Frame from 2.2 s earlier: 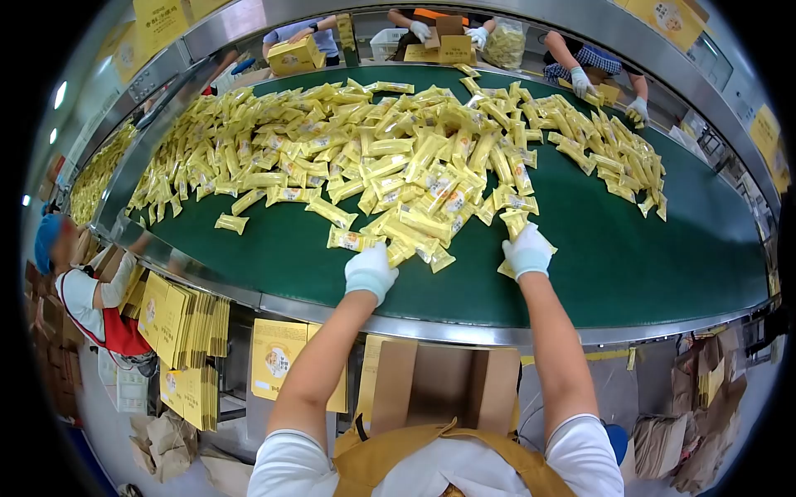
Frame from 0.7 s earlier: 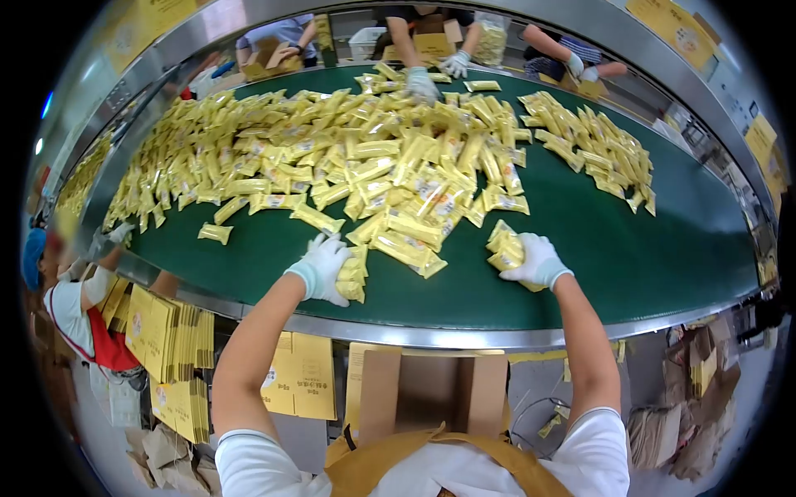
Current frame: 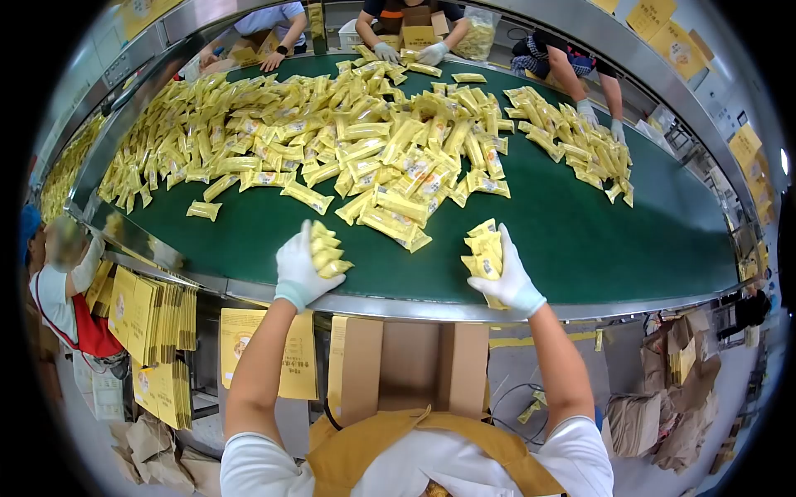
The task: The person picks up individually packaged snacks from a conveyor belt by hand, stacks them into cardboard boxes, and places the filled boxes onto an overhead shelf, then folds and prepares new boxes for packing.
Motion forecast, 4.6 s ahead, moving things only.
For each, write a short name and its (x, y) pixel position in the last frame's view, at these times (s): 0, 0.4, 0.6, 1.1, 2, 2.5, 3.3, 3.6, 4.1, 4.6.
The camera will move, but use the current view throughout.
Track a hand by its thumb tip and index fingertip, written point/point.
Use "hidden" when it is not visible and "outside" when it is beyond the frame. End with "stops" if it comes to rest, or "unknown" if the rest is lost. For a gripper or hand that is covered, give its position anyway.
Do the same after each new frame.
bunch of yellow snack packets: (326, 251) (337, 321) (394, 345) (404, 355) (383, 334) stops
bunch of yellow snack packets: (486, 258) (407, 382) (402, 389) (401, 393) (380, 375) stops
bunch of yellow snack packets: hidden hidden hidden hidden hidden (384, 220) (340, 267) (367, 240) (377, 239) (398, 217)
bunch of yellow snack packets: hidden hidden hidden hidden hidden hidden (484, 247) (459, 264) (427, 225) (427, 236)
left hand: (340, 277)/(305, 220) (331, 314)/(353, 267) (407, 399)/(409, 304) (413, 360)/(434, 337) (401, 242)/(389, 210) (398, 235)/(393, 205) (334, 273)/(342, 250) (357, 250)/(358, 232) (374, 256)/(375, 225) (393, 224)/(392, 207)
right hand: (471, 283)/(505, 227) (423, 392)/(398, 343) (404, 395)/(382, 357) (386, 397)/(380, 385) (429, 214)/(428, 196) (424, 183)/(435, 181) (487, 258)/(498, 244) (459, 279)/(471, 270) (440, 231)/(439, 218) (439, 252)/(445, 244)

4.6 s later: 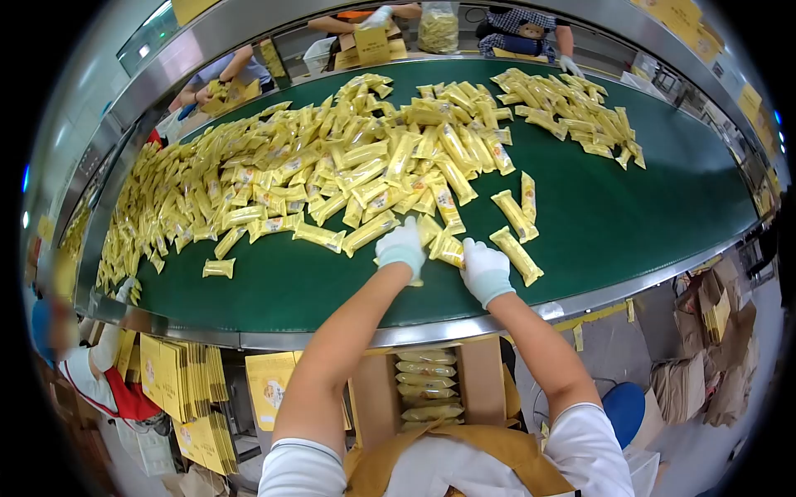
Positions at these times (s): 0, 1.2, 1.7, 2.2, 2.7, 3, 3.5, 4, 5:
bunch of yellow snack packets: (417, 239) (389, 236) (389, 260) (319, 353) (415, 387) (414, 373) (377, 373) stops
bunch of yellow snack packets: (450, 250) (485, 270) (458, 280) (406, 398) (405, 413) (406, 419) (393, 409) stops
left hand: (413, 247)/(408, 229) (399, 263)/(374, 225) (398, 288)/(378, 241) (288, 333)/(326, 303) (410, 395)/(418, 358) (406, 382)/(417, 349) (346, 379)/(369, 365) (321, 213)/(301, 199) (305, 307)/(306, 277)
right hand: (465, 265)/(470, 256) (480, 300)/(502, 267) (459, 312)/(469, 253) (431, 414)/(396, 369) (404, 424)/(389, 406) (414, 437)/(398, 405) (444, 336)/(432, 319) (450, 187)/(466, 170) (470, 300)/(465, 273)

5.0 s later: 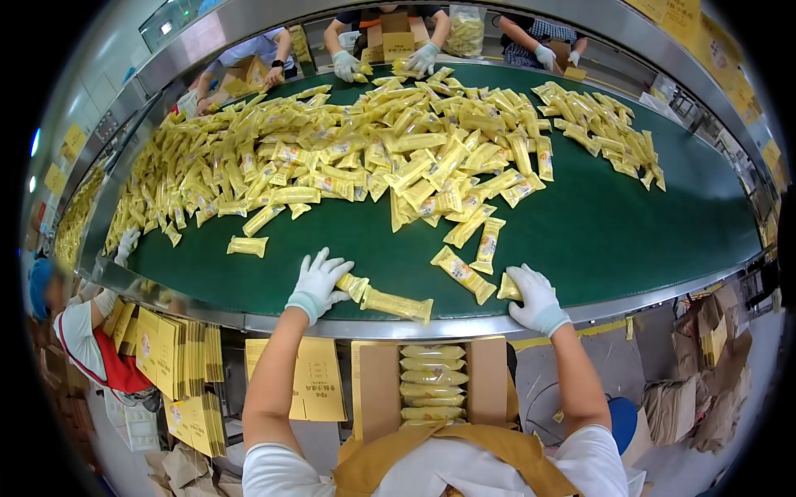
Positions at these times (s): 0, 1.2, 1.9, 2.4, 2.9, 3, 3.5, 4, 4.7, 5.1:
bunch of yellow snack packets: (352, 287) (465, 288) (366, 273) (369, 283) (372, 284) (371, 288) (304, 325) (395, 374) stops
bunch of yellow snack packets: (511, 287) (484, 227) (468, 259) (467, 271) (470, 275) (474, 276) (435, 380) (396, 422) stops
left hand: (346, 294)/(351, 263) (451, 288)/(456, 280) (377, 298)/(362, 259) (379, 302)/(361, 259) (378, 308)/(362, 258) (377, 311)/(361, 261) (322, 342)/(310, 301) (404, 408)/(383, 333) (410, 405)/(407, 354) (401, 413)/(401, 368)
right hand: (515, 298)/(512, 272) (499, 234)/(492, 224) (476, 269)/(471, 243) (459, 303)/(471, 244) (468, 298)/(482, 249) (467, 300)/(489, 248) (433, 417)/(441, 343) (390, 441)/(385, 405) (413, 449)/(406, 435) (407, 447)/(409, 438)

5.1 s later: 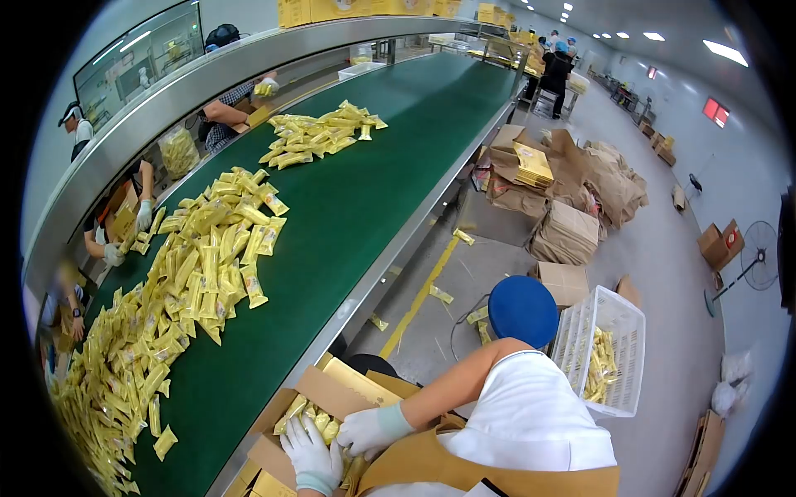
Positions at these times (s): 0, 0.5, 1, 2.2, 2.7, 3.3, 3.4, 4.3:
yellow cardboard box: (321, 429) (324, 436) (294, 408) hidden hidden hidden hidden hidden
bunch of yellow snack packets: (306, 420) (311, 431) (285, 383) hidden hidden hidden hidden hidden
bunch of yellow snack packets: (346, 454) (348, 455) (301, 432) hidden hidden hidden hidden hidden
heap of yellow snack packets: hidden hidden hidden (208, 290) (208, 290) (198, 355) (197, 358) (200, 370)
left hand: (342, 444)/(302, 417) (357, 455)/(302, 423) (251, 482)/(230, 473) unknown
right hand: (369, 459)/(362, 452) (282, 413)/(281, 397) (288, 353)/(288, 349) (70, 153)/(78, 117) (256, 215)/(262, 212) (183, 334)/(181, 320) (183, 336)/(179, 322) (293, 385)/(286, 365)

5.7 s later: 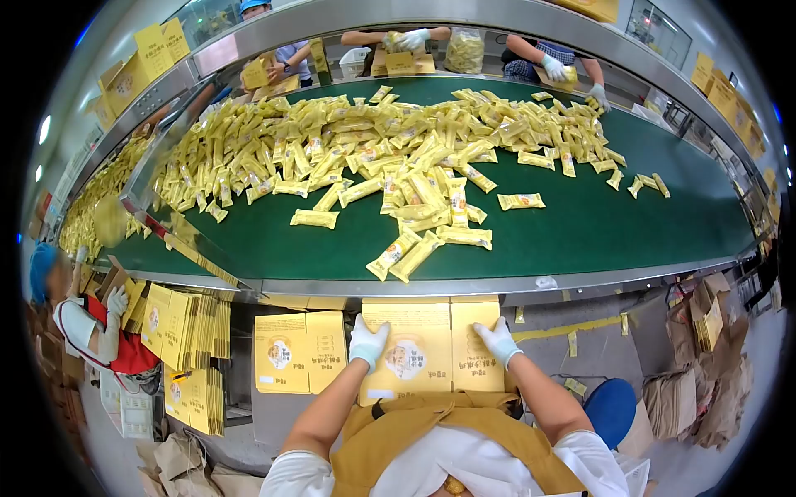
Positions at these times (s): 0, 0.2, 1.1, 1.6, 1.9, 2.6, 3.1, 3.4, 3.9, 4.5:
yellow cardboard box: (432, 350) (430, 349) (492, 335) (421, 341) (427, 342) (420, 338) (443, 333) (427, 338) (411, 345) (393, 337)
left hand: (386, 324)/(368, 316) (381, 320)/(363, 313) (415, 397)/(440, 389) (413, 369)/(389, 362) (421, 364)/(404, 355) (422, 377)/(441, 315) (386, 335)/(413, 318) (388, 332)/(403, 330) (377, 344)/(374, 329) (369, 271)/(360, 247)
right hand: (475, 325)/(493, 319) (478, 322)/(500, 317) (542, 313)/(546, 298) (480, 355)/(490, 345) (445, 370)/(462, 347) (453, 337)/(465, 297) (497, 330)/(514, 306) (445, 348)/(476, 304) (440, 352)/(463, 312) (458, 267)/(466, 244)

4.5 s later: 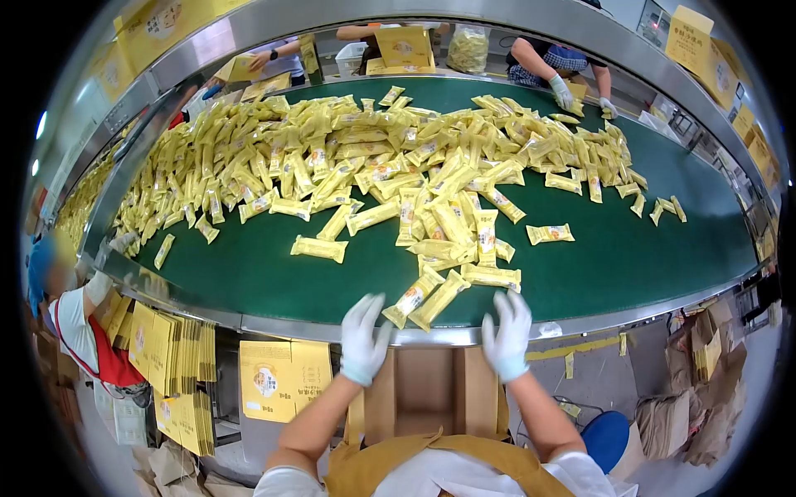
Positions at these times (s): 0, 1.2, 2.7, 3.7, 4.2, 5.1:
bunch of yellow snack packets: hidden (358, 280) (330, 262) (338, 229) (321, 269) (321, 347)
bunch of yellow snack packets: hidden (497, 303) (483, 288) (477, 268) (483, 292) (380, 410)
left hand: (388, 325)/(378, 298) (355, 291)/(349, 268) (340, 287)/(329, 243) (368, 211)/(339, 202) (335, 294)/(309, 254) (307, 300)/(336, 318)
right hand: (489, 319)/(501, 295) (490, 312)/(510, 281) (477, 315)/(500, 274) (476, 294)/(489, 259) (480, 320)/(493, 280) (398, 424)/(373, 385)

